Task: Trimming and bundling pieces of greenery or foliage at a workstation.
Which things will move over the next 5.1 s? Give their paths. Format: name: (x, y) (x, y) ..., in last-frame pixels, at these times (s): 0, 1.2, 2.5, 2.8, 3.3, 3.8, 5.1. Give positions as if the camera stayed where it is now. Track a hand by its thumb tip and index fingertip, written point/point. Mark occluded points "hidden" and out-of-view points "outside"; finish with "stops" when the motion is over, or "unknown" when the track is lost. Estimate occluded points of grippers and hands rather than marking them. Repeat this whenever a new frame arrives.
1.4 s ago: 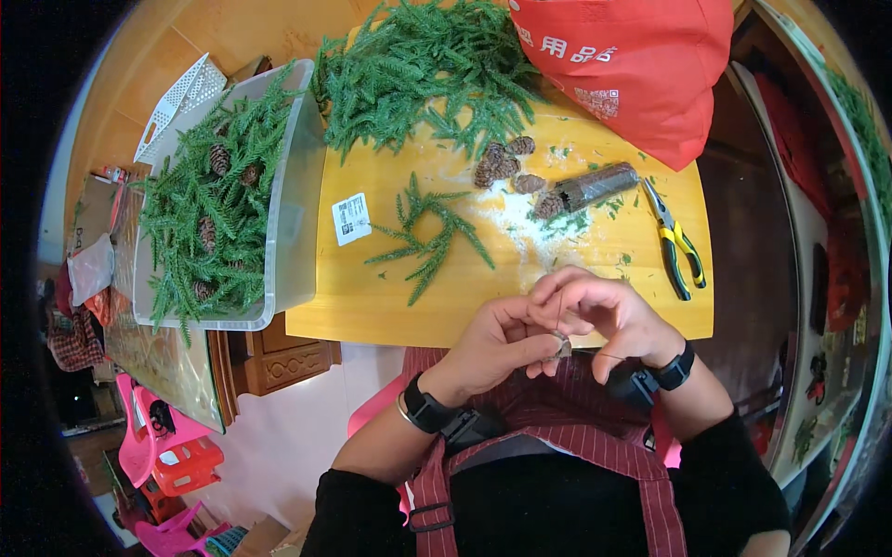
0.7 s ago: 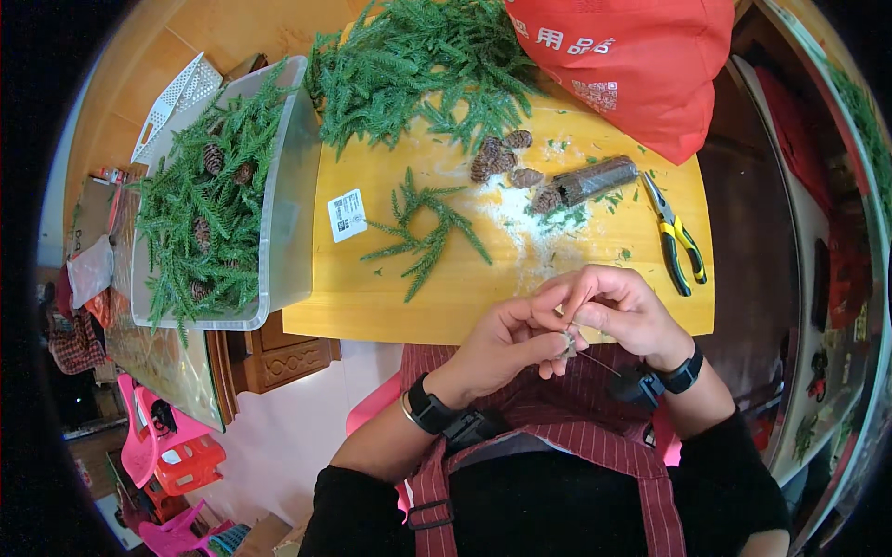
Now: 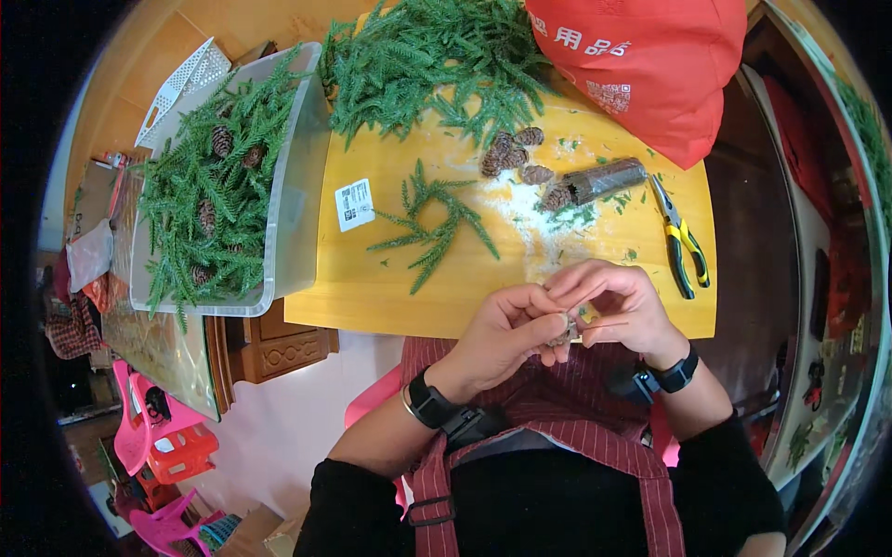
small brown pine cone with wire: (566, 333) (565, 320) (537, 288) (529, 282) (535, 294) (546, 303) (547, 313)
yellow and black needle-nose pliers: (676, 231) (676, 231) (676, 231) (681, 240) (651, 345) (641, 357) (633, 350)
left hand: (558, 318)/(562, 319) (555, 321)/(564, 307) (524, 282)/(531, 272) (507, 268)/(524, 265) (518, 282)/(530, 268) (525, 295)/(533, 278) (532, 303)/(533, 294)
right hand: (580, 344)/(571, 306) (577, 318)/(583, 309) (654, 256)/(667, 224) (684, 265)/(693, 235) (664, 359)/(669, 346) (656, 355)/(671, 351) (642, 361)/(656, 355)

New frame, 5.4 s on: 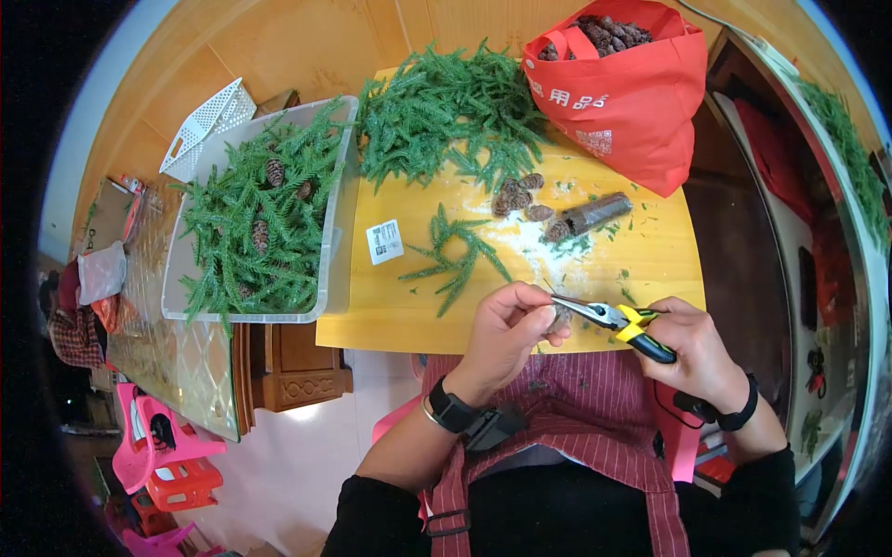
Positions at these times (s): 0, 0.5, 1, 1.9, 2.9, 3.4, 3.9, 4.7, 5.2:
small brown pine cone with wire: (557, 319) (554, 308) (556, 299) (549, 293) (591, 270) (584, 304) (580, 317) (573, 323) (573, 324)
yellow and black needle-nose pliers: (624, 322) (625, 320) (622, 318) (670, 269) (658, 260) stops
small ring of green fir sprigs: (454, 253) (454, 253) (454, 253) (454, 253) (459, 248) (546, 269) (549, 293) (540, 300) (541, 307)
left hand: (545, 313)/(547, 305) (537, 298)/(548, 290) (549, 313)/(550, 288) (552, 309)/(541, 282) (480, 276)/(467, 239) (534, 298)/(530, 262) (511, 289)/(504, 242) (533, 301)/(528, 261) (541, 311)/(535, 291)
right hand: (642, 351)/(654, 348) (640, 350)/(657, 351) (635, 351)/(652, 352) (672, 302)/(682, 292) (593, 276)/(582, 257) (586, 315)/(575, 295) (583, 326)/(577, 309) (573, 333)/(572, 316) (571, 335)/(571, 312)

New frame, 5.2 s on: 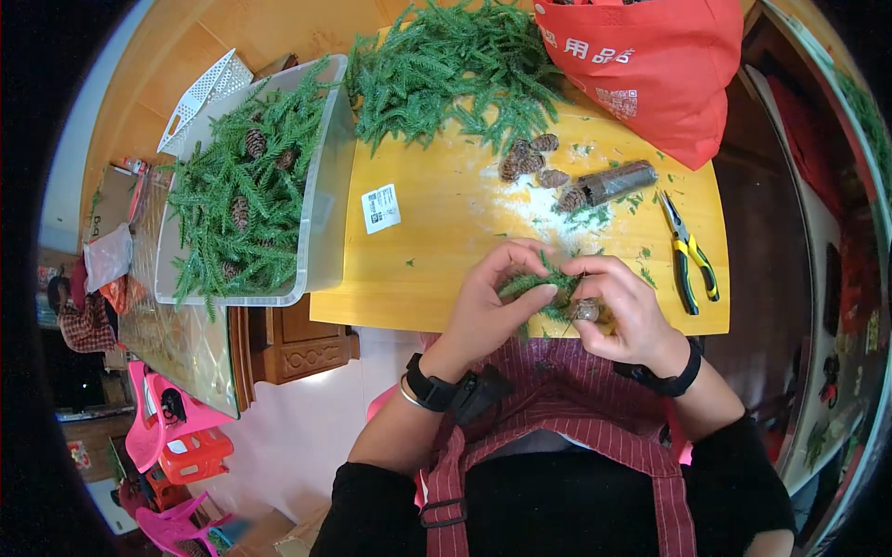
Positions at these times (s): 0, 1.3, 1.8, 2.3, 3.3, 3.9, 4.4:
small brown pine cone with wire: (585, 311) (591, 302) (563, 307) (563, 298) (578, 288) (576, 316) hidden
small ring of green fir sprigs: (549, 291) (552, 291) (545, 272) (553, 271) (573, 275) (581, 290) (581, 303)
left hand: (550, 294)/(544, 270) (545, 288)/(550, 271) (522, 266)/(522, 250) (532, 277)/(526, 256) (563, 304)/(559, 279) (566, 320)/(564, 301) (570, 331)/(568, 313)
right hand: (583, 323)/(584, 297) (586, 317)/(590, 292) (575, 320)/(570, 292) (577, 311)/(576, 286) (578, 299)/(596, 271) (600, 294)/(608, 244) (587, 313)/(575, 255)

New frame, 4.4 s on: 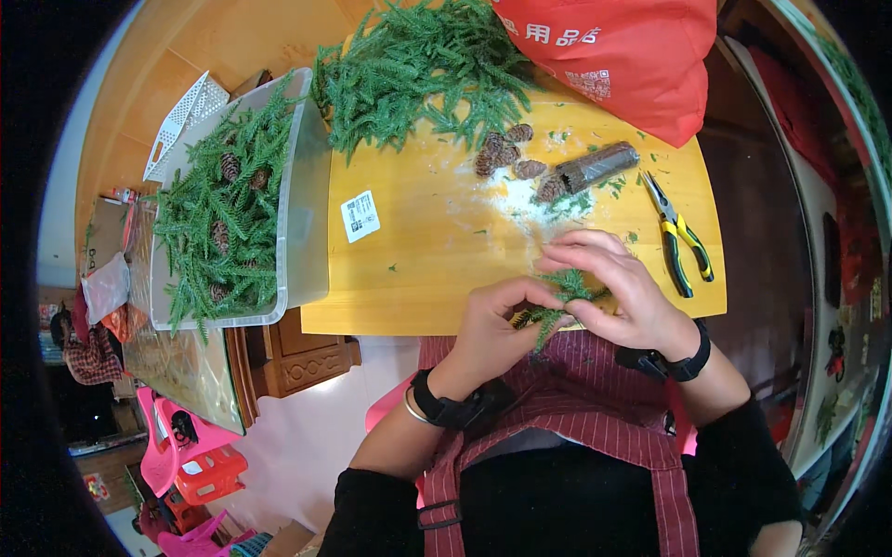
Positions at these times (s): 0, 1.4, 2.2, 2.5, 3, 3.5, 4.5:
left hand: (557, 324)/(553, 306) (556, 320)/(557, 303) (540, 316)/(552, 302) (559, 319)/(559, 296) (557, 309)/(560, 282) (548, 305)/(547, 287) (542, 316)/(544, 288)
right hand: (571, 305)/(553, 247) (575, 316)/(569, 253) (570, 302)/(576, 253) (570, 293)/(581, 253) (568, 288)/(583, 255) (572, 288)/(578, 258) (577, 295)/(568, 270)

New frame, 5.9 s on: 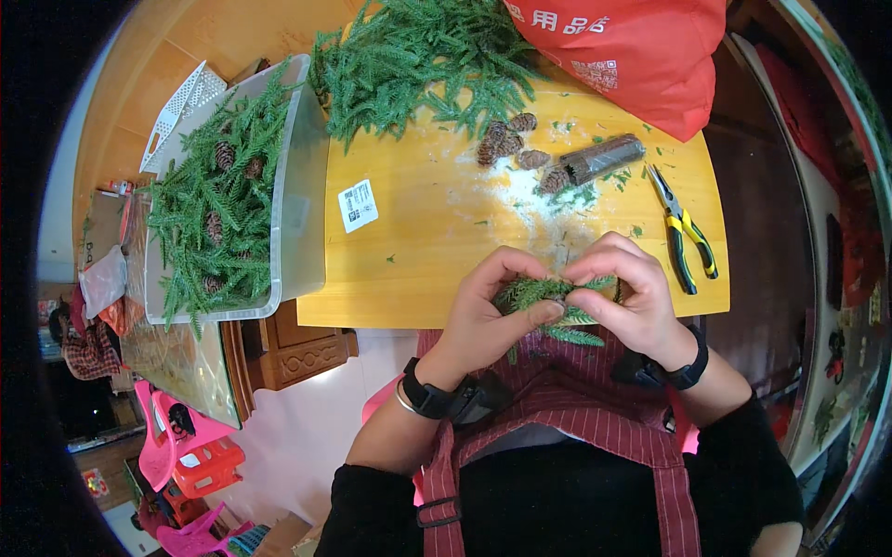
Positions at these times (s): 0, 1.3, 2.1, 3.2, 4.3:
yellow and black needle-nose pliers: (679, 221) (679, 221) (679, 221) (663, 325) (658, 313)
small ring of green fir sprigs: (553, 301) (550, 306) (562, 293) (529, 412) (537, 372)
left hand: (555, 314)/(543, 275) (558, 317)/(548, 284) (550, 307)/(550, 289) (513, 379)/(532, 332) (548, 367)/(525, 310)
right hand: (572, 301)/(572, 280) (571, 309)/(577, 283) (592, 283)/(593, 257) (687, 364)/(708, 348) (679, 355)/(701, 339)

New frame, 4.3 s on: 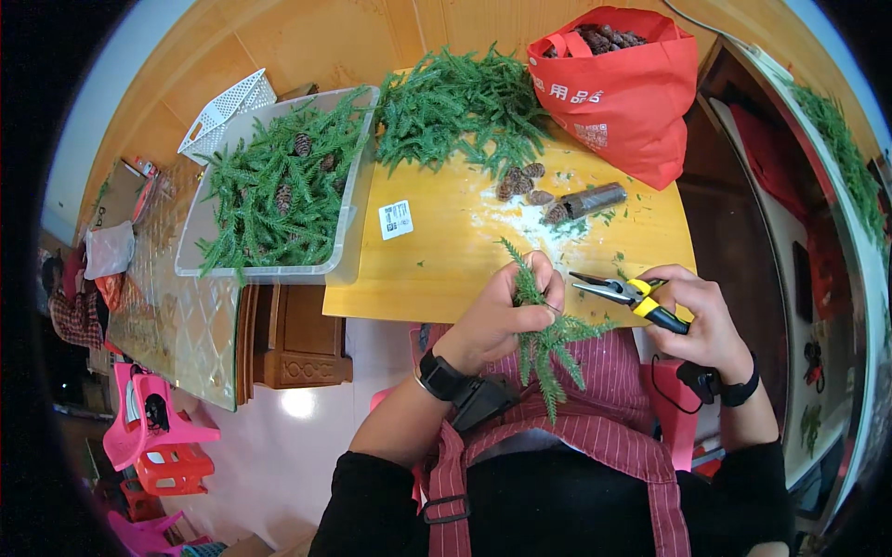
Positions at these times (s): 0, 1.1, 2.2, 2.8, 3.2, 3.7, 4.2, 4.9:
small ring of green fir sprigs: (545, 330) (544, 353) (550, 340) (547, 340) (547, 319) (544, 350) (544, 320) (537, 346)
left hand: (555, 319)/(536, 285) (554, 351)/(553, 315) (567, 339)/(553, 300) (568, 335)/(552, 299) (565, 314)/(540, 285) (560, 359)/(555, 321) (565, 316)/(540, 289) (555, 355)/(564, 319)
right hand: (656, 332)/(673, 318) (649, 316)/(656, 303) (656, 322)/(671, 308) (646, 323)/(658, 311) (649, 328)/(666, 314) (651, 320)/(661, 307) (657, 327)/(674, 311) (650, 318)/(664, 305)

